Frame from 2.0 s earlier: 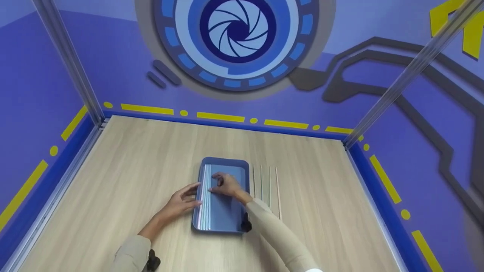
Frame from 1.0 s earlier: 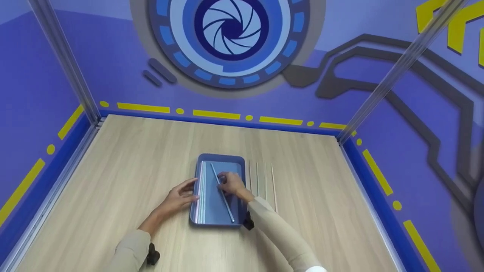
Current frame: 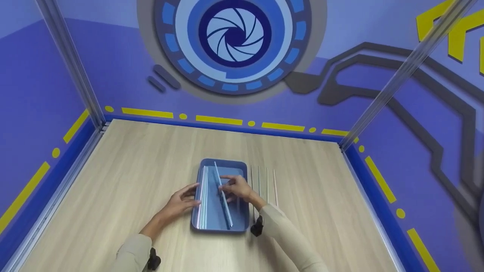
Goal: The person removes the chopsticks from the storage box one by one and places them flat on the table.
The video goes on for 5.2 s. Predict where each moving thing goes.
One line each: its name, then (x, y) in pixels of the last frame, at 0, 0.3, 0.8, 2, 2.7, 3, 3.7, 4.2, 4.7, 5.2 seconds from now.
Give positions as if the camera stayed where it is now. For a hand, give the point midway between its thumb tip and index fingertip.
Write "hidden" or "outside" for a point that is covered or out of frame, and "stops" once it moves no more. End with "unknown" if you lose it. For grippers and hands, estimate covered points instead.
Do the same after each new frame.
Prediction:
light blue chopstick: (223, 193) (228, 193) (235, 193) (267, 192) (283, 198) stops
right hand: (222, 185) (227, 184) (236, 184) (268, 183) (284, 189) (283, 190) (283, 190) (286, 191) (262, 173) (223, 183)

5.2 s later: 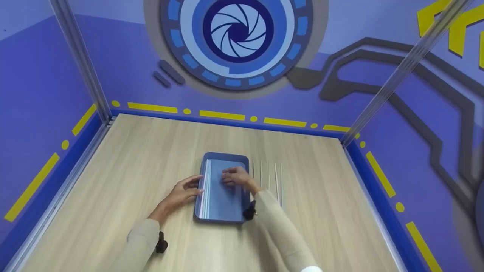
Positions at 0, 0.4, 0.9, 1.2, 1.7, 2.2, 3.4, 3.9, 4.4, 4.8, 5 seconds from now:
light blue chopstick: (209, 189) (210, 188) (221, 189) (223, 189) (224, 191) (230, 188) (273, 181) (288, 188) (292, 193) stops
right hand: (226, 175) (213, 180) (218, 182) (220, 183) (220, 181) (228, 177) (275, 172) (291, 176) (294, 182) stops

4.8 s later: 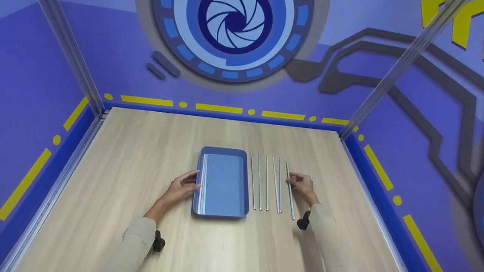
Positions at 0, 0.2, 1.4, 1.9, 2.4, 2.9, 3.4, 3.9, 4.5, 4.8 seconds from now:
pale green chopstick: (204, 184) (204, 184) (204, 184) (204, 184) (204, 184) (205, 184) (209, 184) (221, 185) (225, 185) (226, 185)
right hand: (291, 179) (290, 179) (278, 167) (249, 163) (225, 167) (212, 173) (213, 174) (220, 176) stops

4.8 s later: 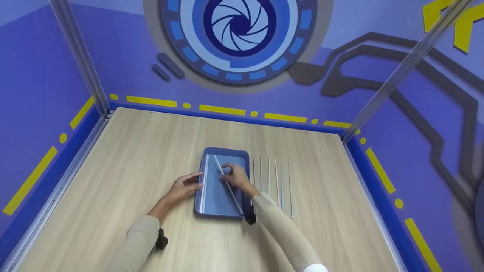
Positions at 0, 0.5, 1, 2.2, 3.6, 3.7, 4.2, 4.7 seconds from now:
pale green chopstick: (228, 185) (231, 183) (237, 181) (255, 182) (297, 191) stops
right hand: (224, 175) (228, 173) (236, 172) (255, 170) (298, 179) (297, 179) (299, 179) (292, 168)

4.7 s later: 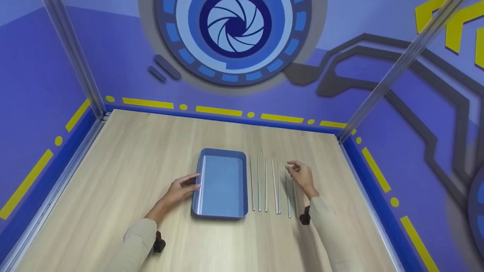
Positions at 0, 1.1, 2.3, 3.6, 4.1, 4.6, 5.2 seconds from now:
light blue chopstick: (202, 185) (202, 185) (219, 186) (232, 178) (241, 174) (253, 175) (267, 178)
right hand: (289, 168) (213, 179) (218, 183) (232, 176) (242, 171) (253, 172) (268, 173)

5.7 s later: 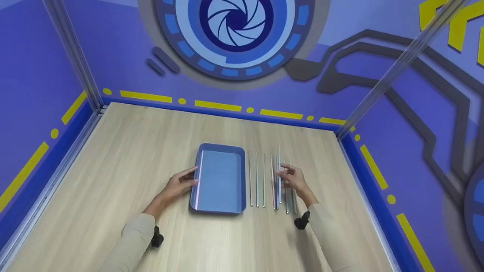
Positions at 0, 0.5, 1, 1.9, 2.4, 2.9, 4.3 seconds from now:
light blue chopstick: (280, 175) (296, 178) (302, 188) stops
right hand: (281, 171) (297, 174) (302, 183) (301, 184) (293, 172) (258, 161) (207, 175)

